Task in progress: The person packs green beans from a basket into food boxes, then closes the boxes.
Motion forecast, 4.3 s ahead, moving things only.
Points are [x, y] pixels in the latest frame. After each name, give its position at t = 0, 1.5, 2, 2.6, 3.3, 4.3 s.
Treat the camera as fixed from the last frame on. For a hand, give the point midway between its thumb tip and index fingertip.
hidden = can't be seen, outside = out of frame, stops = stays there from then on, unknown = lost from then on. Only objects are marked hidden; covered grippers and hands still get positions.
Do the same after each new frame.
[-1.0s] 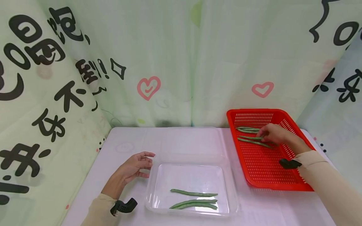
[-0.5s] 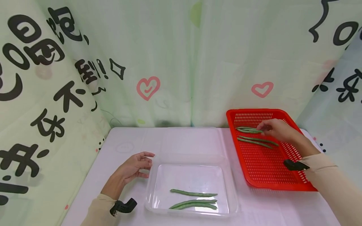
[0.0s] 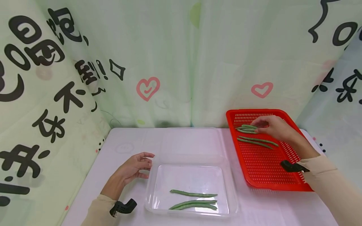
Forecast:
green bean: [261, 129] [240, 136] [228, 142] [214, 154] [202, 169] [194, 180]
right hand: [256, 129] [236, 136] [226, 142] [212, 154] [199, 168] [220, 148]

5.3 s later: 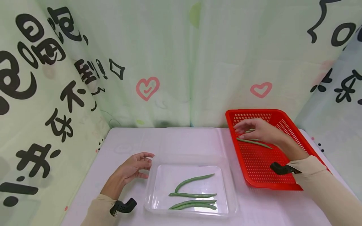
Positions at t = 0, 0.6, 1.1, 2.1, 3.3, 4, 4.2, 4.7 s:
green bean: [258, 140] [258, 140] [258, 140] [258, 140] [257, 133] [255, 133] [253, 133] [245, 135]
right hand: [240, 133] [248, 132] [252, 135] [257, 138] [254, 133] [252, 133] [251, 134] [244, 135]

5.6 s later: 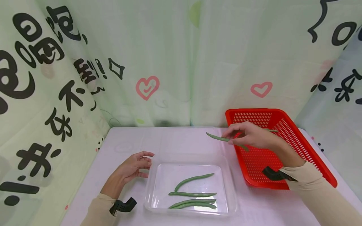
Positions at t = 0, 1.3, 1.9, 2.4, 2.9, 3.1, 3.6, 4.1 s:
green bean: [228, 140] [209, 157] [197, 185] stops
right hand: [231, 140] [212, 157] [203, 167] [212, 159] [225, 146] [231, 140] [241, 135] [248, 134]

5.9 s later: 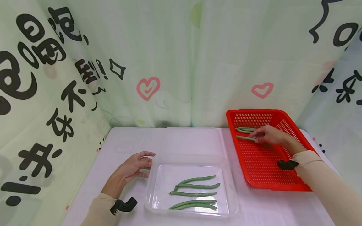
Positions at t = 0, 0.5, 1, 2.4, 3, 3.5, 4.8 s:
green bean: [255, 139] [255, 135] [253, 130] [230, 142] [221, 150] [214, 155] [197, 188]
right hand: [255, 139] [256, 135] [254, 130] [234, 143] [225, 150] [219, 156] [213, 157]

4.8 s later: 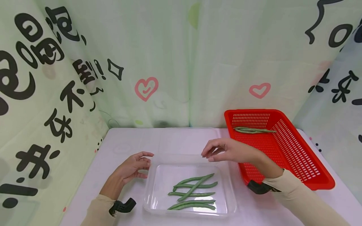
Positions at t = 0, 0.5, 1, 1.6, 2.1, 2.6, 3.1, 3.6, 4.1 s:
right hand: [212, 157] [224, 143] [234, 135] [244, 129] [249, 128] [254, 129] [256, 132] [257, 134] [255, 131]

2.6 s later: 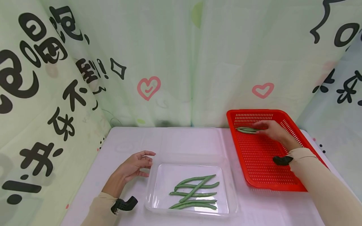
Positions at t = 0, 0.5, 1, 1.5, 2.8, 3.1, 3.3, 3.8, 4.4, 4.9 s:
green bean: [256, 131] [259, 135] [260, 134] [259, 133] [251, 135] [248, 137] [244, 140] [236, 145] [226, 151] [219, 155]
right hand: [257, 129] [259, 133] [260, 134] [257, 132] [250, 135] [247, 137] [244, 139] [236, 144] [227, 150] [220, 155]

